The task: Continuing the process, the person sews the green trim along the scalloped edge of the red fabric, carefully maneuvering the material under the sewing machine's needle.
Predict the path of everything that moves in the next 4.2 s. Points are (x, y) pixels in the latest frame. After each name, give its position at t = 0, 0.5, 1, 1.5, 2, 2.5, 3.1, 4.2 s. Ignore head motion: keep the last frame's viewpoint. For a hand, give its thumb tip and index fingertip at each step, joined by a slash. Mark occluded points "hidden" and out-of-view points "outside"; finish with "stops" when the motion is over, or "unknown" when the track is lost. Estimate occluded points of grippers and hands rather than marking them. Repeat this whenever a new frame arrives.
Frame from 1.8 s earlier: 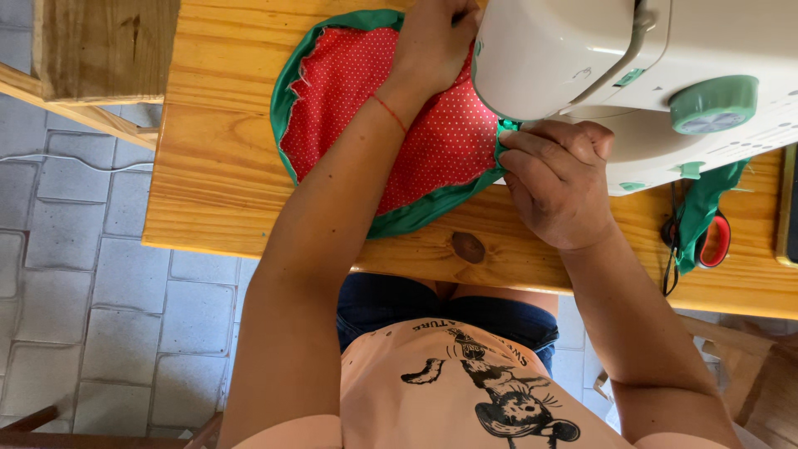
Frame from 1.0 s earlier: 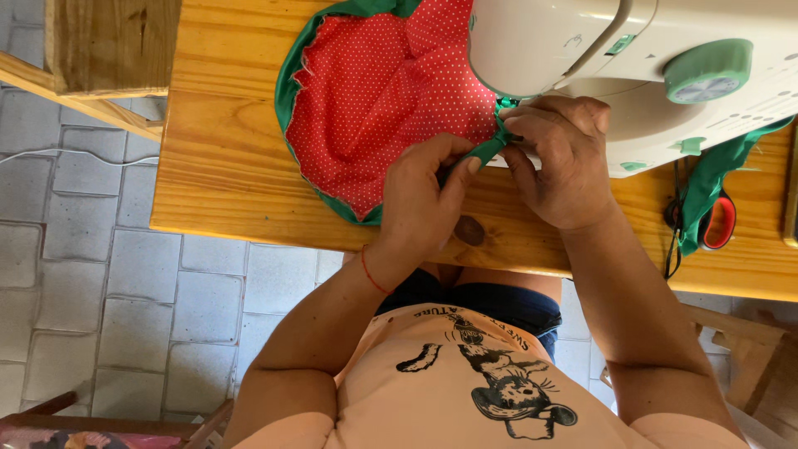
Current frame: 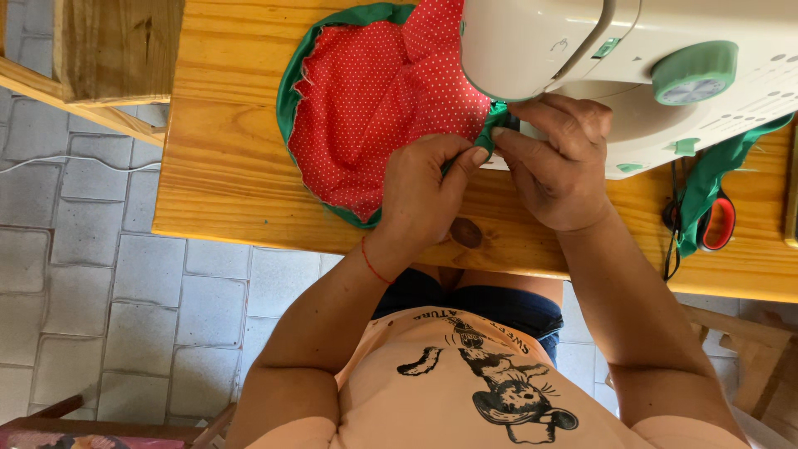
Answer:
red polka-dot fabric with green trim: (387, 110) (388, 107) (402, 122) (407, 118) stops
left hand: (479, 148)/(480, 162) (488, 166)/(482, 165) outside (476, 10)/(471, 16) (480, 29)/(481, 35) (482, 28)/(473, 34) (485, 22)/(475, 33) (481, 17)/(479, 26)
right hand: (491, 138)/(495, 136) (489, 158)/(490, 161) (494, 165)/(476, 158) (486, 156)/(475, 155) (480, 159)/(472, 156) (484, 153)/(479, 154) (499, 146)/(485, 148) (500, 136)/(487, 140)

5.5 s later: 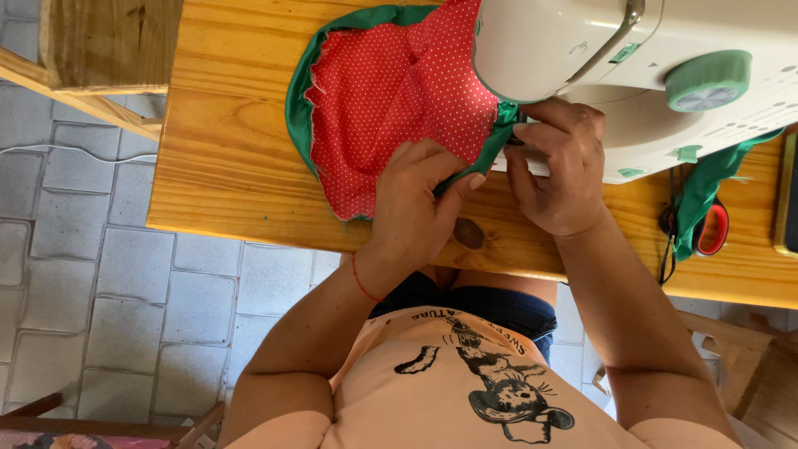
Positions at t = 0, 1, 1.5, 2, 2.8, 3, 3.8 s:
red polka-dot fabric with green trim: (397, 106) (385, 98) (408, 123) (417, 115) stops
left hand: (479, 171)/(470, 183) (496, 140)/(501, 120) (487, 5)/(500, 6) (506, 35)/(525, 23) (488, 32)/(516, 22) (485, 32)/(516, 18) (490, 33)/(496, 36)
right hand: (506, 139)/(517, 128) (502, 168)/(494, 168) (509, 156)/(499, 167) (496, 159)/(495, 163) (512, 154)/(500, 162) (511, 152)/(499, 160) (506, 142)/(500, 153)

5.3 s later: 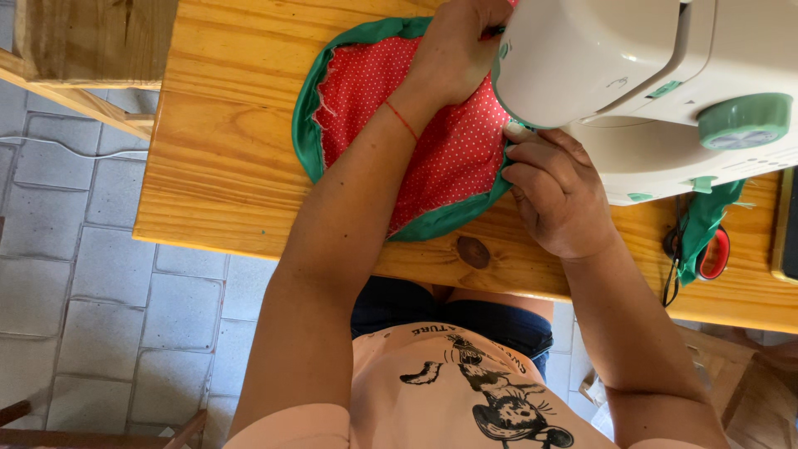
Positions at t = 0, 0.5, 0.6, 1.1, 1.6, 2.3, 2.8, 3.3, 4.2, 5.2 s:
red polka-dot fabric with green trim: (426, 132) (402, 130) (404, 119) (410, 131) (411, 128) (413, 134) (412, 144) (397, 145) (369, 131) (367, 129)
left hand: (505, 43)/(496, 54) (480, 110)/(460, 99) (515, 218)/(485, 185) (469, 191)/(478, 195) (498, 211)/(484, 218) (463, 126)/(474, 135) (337, 65)/(345, 55) (493, 27)/(510, 27) (514, 65)/(513, 54) (514, 62)/(513, 59)
right hand: (516, 172)/(508, 173) (517, 176)/(506, 175) (515, 176)/(507, 173) (502, 177)/(516, 163) (507, 175)/(512, 172) (530, 194)/(506, 188) (529, 190)/(505, 187) (531, 185)/(505, 188) (539, 184)/(508, 184) (538, 180)/(513, 179)

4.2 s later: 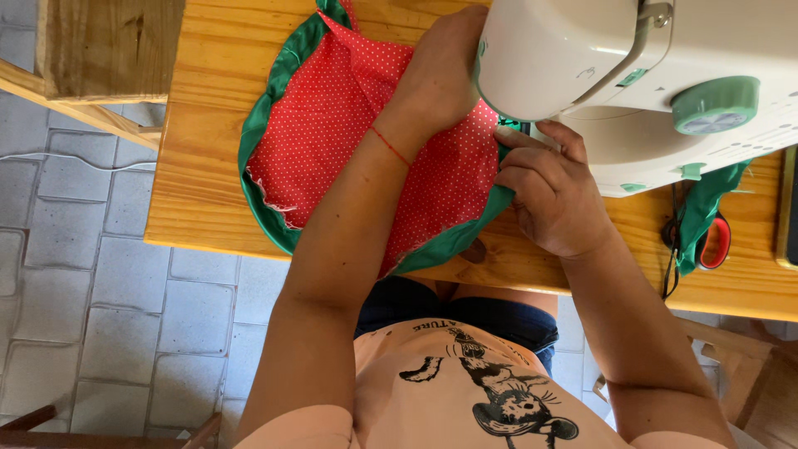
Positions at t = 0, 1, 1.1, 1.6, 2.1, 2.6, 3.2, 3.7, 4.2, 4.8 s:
left hand: (499, 61)/(498, 51) (499, 59)/(498, 56) (504, 62)/(505, 52) (495, 53)/(497, 50) (491, 48)/(499, 46) (480, 46)/(495, 44) (479, 44)/(501, 32) (482, 42)/(481, 41) (495, 160)/(463, 144) (470, 213)/(486, 195)
right hand: (528, 176)/(498, 178) (526, 172)/(502, 172) (518, 173)/(493, 174) (524, 167)/(504, 169) (520, 166)/(501, 169) (521, 167)/(501, 167) (517, 174)/(496, 172) (519, 167)/(497, 166) (512, 168)/(499, 162) (497, 173)/(493, 166)

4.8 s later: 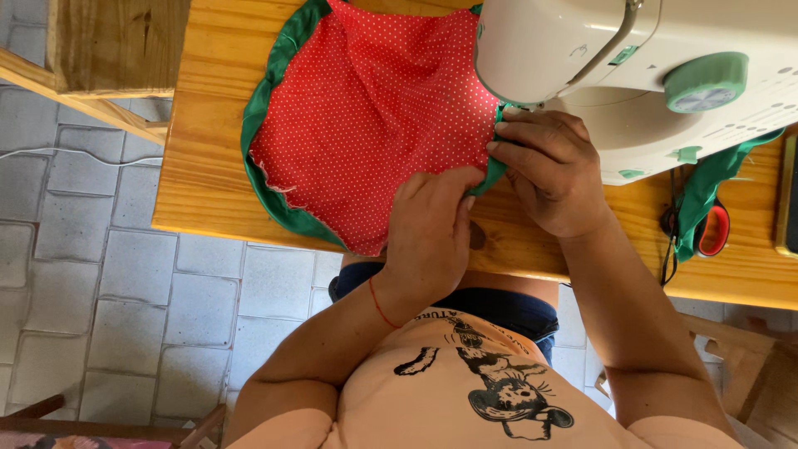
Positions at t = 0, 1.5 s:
left hand: (467, 195)/(482, 176) (489, 190)/(494, 185)

